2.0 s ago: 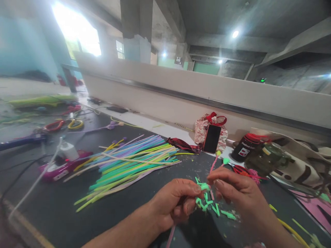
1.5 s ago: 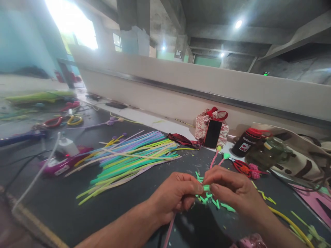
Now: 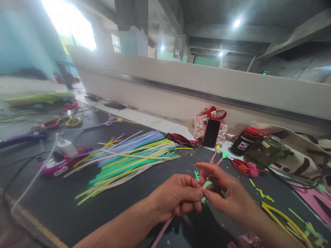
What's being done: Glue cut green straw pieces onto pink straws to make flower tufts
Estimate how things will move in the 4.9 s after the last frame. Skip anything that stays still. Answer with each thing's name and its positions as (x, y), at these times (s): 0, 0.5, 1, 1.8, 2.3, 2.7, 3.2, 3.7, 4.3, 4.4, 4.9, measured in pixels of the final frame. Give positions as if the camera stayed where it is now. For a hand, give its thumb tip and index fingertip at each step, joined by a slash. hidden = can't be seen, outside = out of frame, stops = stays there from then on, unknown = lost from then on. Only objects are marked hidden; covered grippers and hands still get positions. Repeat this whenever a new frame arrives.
long pink straw with green tuft: (173, 216) (174, 209) (171, 215) (172, 214) (182, 205) (177, 210) (173, 214) (176, 214) (170, 216) (165, 221) (149, 236)
left hand: (205, 192)/(201, 194) (203, 186)/(201, 191) (202, 185)/(200, 191) (202, 184)/(201, 190) (199, 183)/(199, 192) (196, 183)/(198, 188) (195, 186)/(198, 189) (199, 190)/(199, 199) (204, 191)/(200, 194) (205, 193)/(201, 196) (206, 194)/(203, 202)
right hand: (207, 193)/(197, 168) (216, 183)/(212, 180) (213, 186)/(206, 182) (210, 184)/(206, 180) (221, 184)/(216, 176) (213, 179)/(206, 171) (207, 184)/(194, 169) (208, 191)/(192, 173) (215, 187)/(203, 172) (216, 181)/(208, 178) (210, 188)/(210, 193)

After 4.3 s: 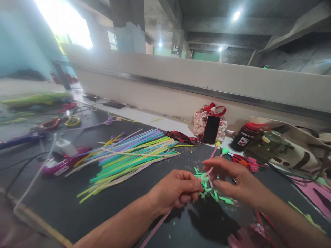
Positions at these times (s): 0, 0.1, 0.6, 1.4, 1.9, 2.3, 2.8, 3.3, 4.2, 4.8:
long pink straw with green tuft: (170, 211) (165, 216) (150, 231) (137, 246) outside outside outside outside outside outside
left hand: (203, 186)/(199, 190) (204, 188)/(200, 192) (205, 189)/(202, 197) (200, 190)/(200, 192) (198, 192)/(198, 199) (196, 192)/(197, 199) (195, 192)/(197, 198) (195, 192)/(197, 200) (199, 191)/(198, 196) (197, 193)/(198, 197)
right hand: (214, 182)/(202, 168) (215, 176)/(207, 174) (210, 183)/(209, 188) (212, 187)/(213, 193) (213, 192)/(213, 198) (215, 193)/(215, 200) (212, 191)/(213, 199) (211, 192)/(212, 199) (210, 183)/(210, 191) (211, 190)/(210, 198)

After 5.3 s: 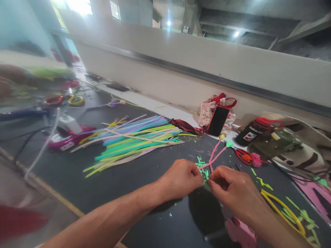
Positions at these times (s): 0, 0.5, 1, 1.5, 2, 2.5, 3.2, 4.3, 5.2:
long pink straw with green tuft: (128, 232) (132, 227) (143, 217) (136, 224) (151, 210) (164, 199) (174, 190) (180, 188) (175, 182)
left hand: (199, 181)/(199, 186) (199, 179)/(199, 185) (201, 181)/(203, 181) (198, 176)/(200, 181) (200, 177)/(200, 181) (203, 179)/(202, 180) (206, 172)/(201, 178) (207, 172)/(202, 177) (198, 156)/(198, 159)
right hand: (213, 181)/(213, 187) (211, 181)/(212, 187) (212, 178)/(213, 183) (209, 176)/(209, 181) (209, 177)/(207, 183) (216, 180)/(204, 174) (219, 174)/(209, 162) (209, 175)/(202, 169) (196, 192)/(187, 185)

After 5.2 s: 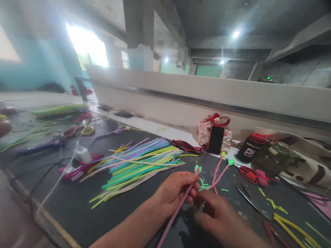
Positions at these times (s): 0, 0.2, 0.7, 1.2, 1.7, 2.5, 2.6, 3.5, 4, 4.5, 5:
long pink straw with green tuft: (178, 207) (172, 212) (172, 222) (176, 217) (166, 205) (171, 210) (171, 212) (172, 211) (172, 211) (174, 212) (176, 212)
left hand: (198, 177)/(199, 180) (197, 177)/(196, 180) (201, 182)/(199, 187) (199, 178)/(198, 180) (182, 160)/(182, 161) (188, 165)/(187, 169) (190, 168)/(189, 172) (193, 170)/(191, 175) (193, 170)/(191, 176) (196, 177)/(192, 179) (200, 181)/(196, 185)
right hand: (200, 218)/(191, 210) (203, 242)/(194, 240) (247, 207)/(255, 221) (212, 206)/(204, 195) (227, 192)/(230, 199) (226, 185)/(228, 193) (216, 193)/(211, 196) (216, 193)/(216, 197) (205, 185)/(201, 188) (203, 180)/(203, 182) (200, 177)/(201, 182)

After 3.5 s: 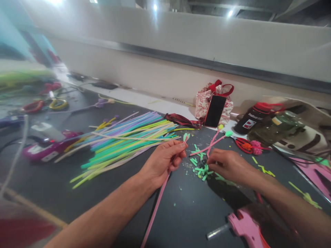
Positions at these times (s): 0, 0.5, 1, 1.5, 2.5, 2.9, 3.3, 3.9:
short green straw piece: hidden hidden (196, 150) (196, 155) (198, 161) (200, 168) (201, 166) (201, 165)
left hand: (188, 145)/(186, 150) (188, 145)/(185, 152) (191, 153)/(187, 154) (196, 157)/(191, 160) (197, 169)/(195, 170) (200, 172)/(196, 173) stops
right hand: (211, 165)/(211, 169) (200, 159)/(195, 161) (198, 154)/(198, 156) (196, 152)/(197, 157) (197, 161)/(201, 168) (200, 165)/(203, 171) (203, 158)/(202, 166) (203, 159)/(206, 167)

